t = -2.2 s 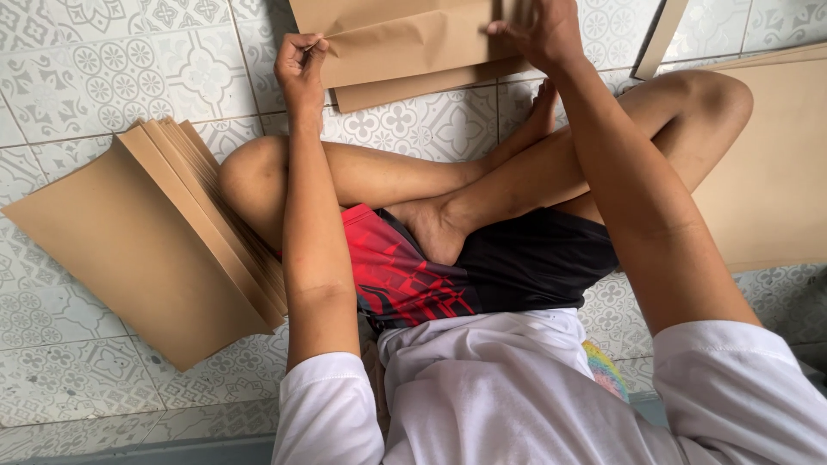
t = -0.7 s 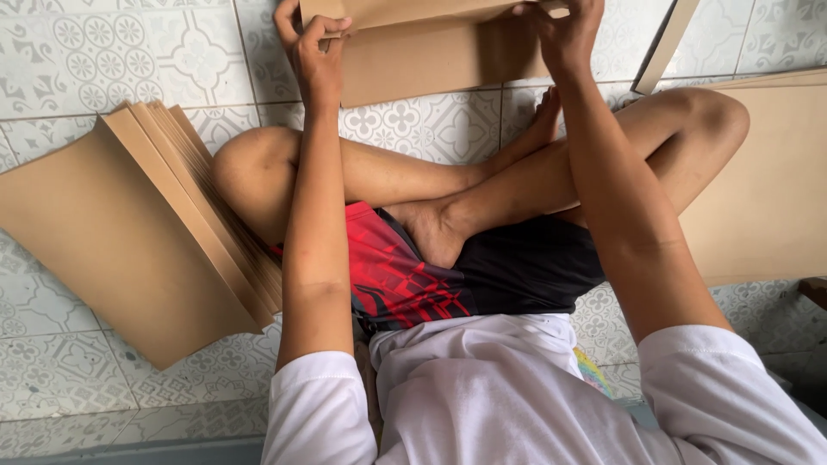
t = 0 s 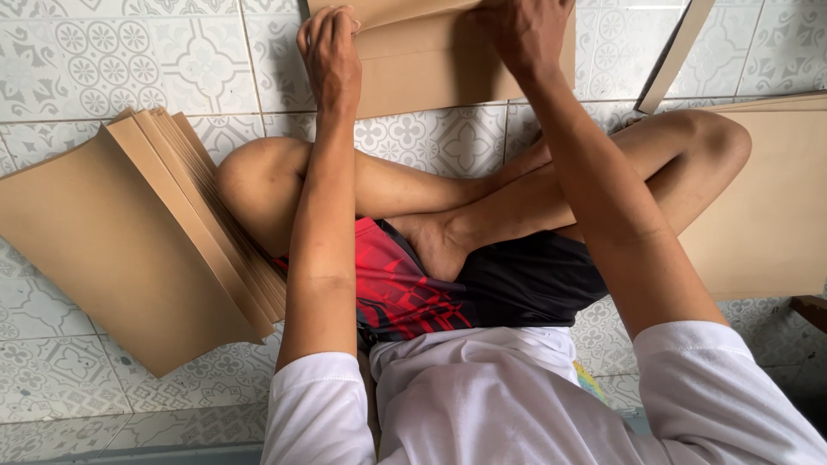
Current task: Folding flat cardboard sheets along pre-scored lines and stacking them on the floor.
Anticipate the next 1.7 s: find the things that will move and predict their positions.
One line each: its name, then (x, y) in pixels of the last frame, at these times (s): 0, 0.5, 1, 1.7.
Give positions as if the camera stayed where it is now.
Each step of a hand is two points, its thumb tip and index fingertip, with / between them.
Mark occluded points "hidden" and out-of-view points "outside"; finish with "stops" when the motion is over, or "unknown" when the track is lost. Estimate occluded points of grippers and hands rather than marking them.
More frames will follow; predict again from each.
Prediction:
left hand: (354, 24)/(356, 24) (350, 35)/(352, 21) (366, 46)/(381, 21) (384, 54)/(381, 30)
right hand: outside/(507, 4) (489, 20)/outside (485, 26)/(470, 4) (480, 40)/(470, 14)

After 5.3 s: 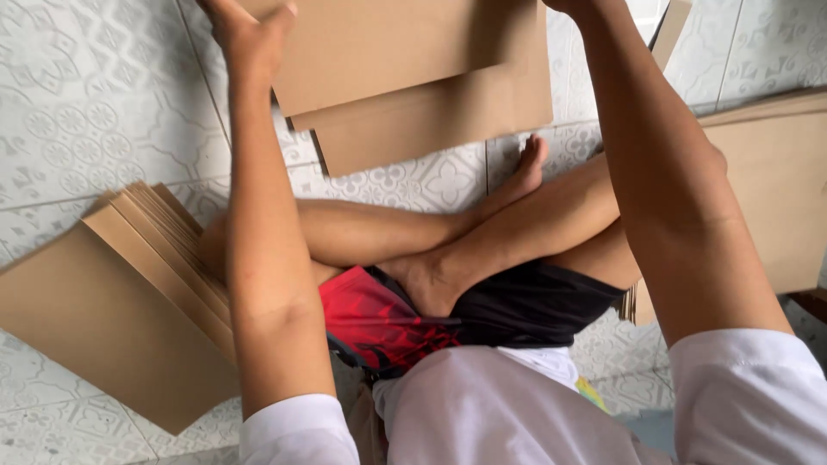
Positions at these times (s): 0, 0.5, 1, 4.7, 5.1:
brown cardboard sheet: (394, 39) (427, 36) (435, 38) (430, 111) (432, 109)
left hand: (289, 17)/outside outside (304, 97)/(200, 3) (371, 134)/(354, 106) (367, 139)/(345, 110)

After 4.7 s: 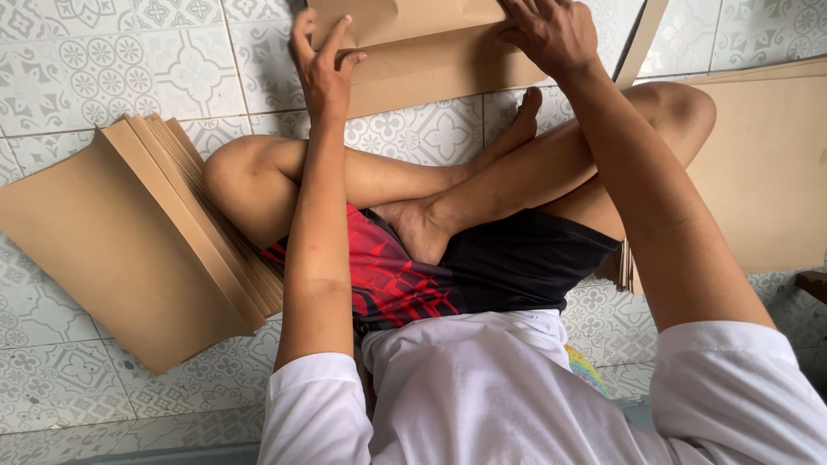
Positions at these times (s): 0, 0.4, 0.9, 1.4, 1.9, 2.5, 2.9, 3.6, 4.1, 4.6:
brown cardboard sheet: (416, 23) (417, 18) (415, 11) (422, 16) (421, 27) (422, 32) (422, 35) stops
left hand: (364, 56)/(349, 18) (360, 55)/(341, 19) (359, 44)/(343, 29) (376, 60)/(350, 45) (354, 57)/(374, 41) (378, 76)/(411, 36) (376, 89)/(412, 56) (381, 85)/(408, 55) stops
right hand: (500, 34)/outside (502, 23)/outside (494, 22)/outside (499, 22)/outside (479, 44)/(476, 11) (468, 59)/(439, 39) (476, 79)/(445, 46) (471, 68)/(442, 44) (471, 68)/(443, 43) (469, 74)/(444, 46)

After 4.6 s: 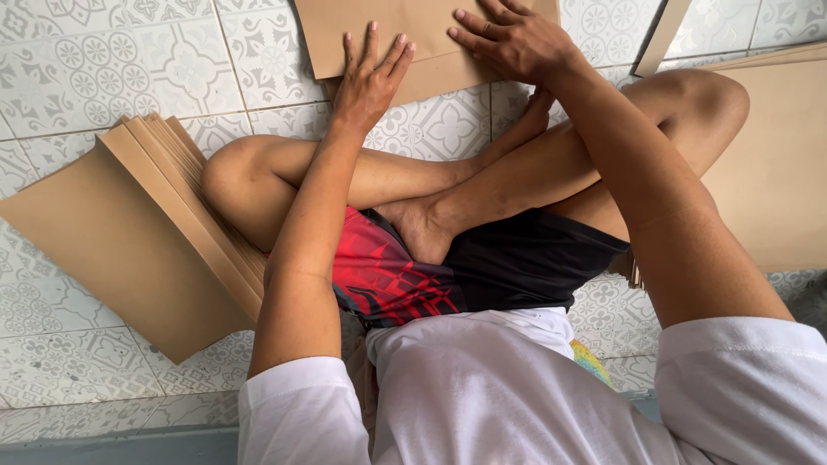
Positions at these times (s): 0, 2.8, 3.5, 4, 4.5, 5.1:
brown cardboard sheet: (429, 21) outside outside outside (271, 105) (195, 292)
left hand: (389, 73)/(411, 43) (396, 25)/outside (404, 32)/outside (385, 15)/outside (212, 186)/(211, 157) (143, 312)/(115, 311)

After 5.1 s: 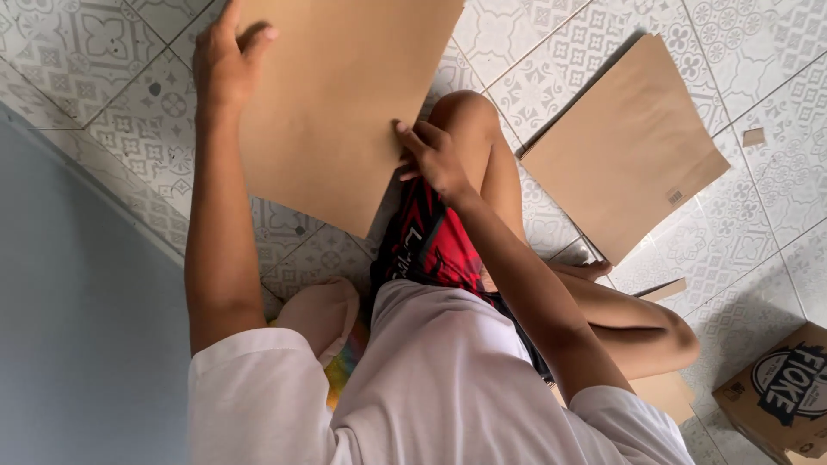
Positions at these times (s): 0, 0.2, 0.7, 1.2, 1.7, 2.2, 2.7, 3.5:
brown cardboard sheet: (339, 90) (331, 84) (336, 89) (329, 78) (330, 32) stops
brown cardboard sheet: (625, 146) (625, 146) (625, 146) (625, 146) (625, 146) (625, 146) (561, 118) (579, 96)
left hand: (271, 36)/outside (272, 32)/outside (284, 41)/(255, 11) (280, 42)/(252, 16) outside (584, 110)/(603, 96) (576, 145)/(570, 126) (571, 158)/(571, 144)
right hand: (402, 126)/(397, 139) (383, 126)/(410, 97) (351, 87)/(392, 47) (345, 95)/(384, 44) (581, 127)/(592, 104) (658, 219)/(673, 221) (642, 218)/(643, 223) (661, 222)/(666, 215)

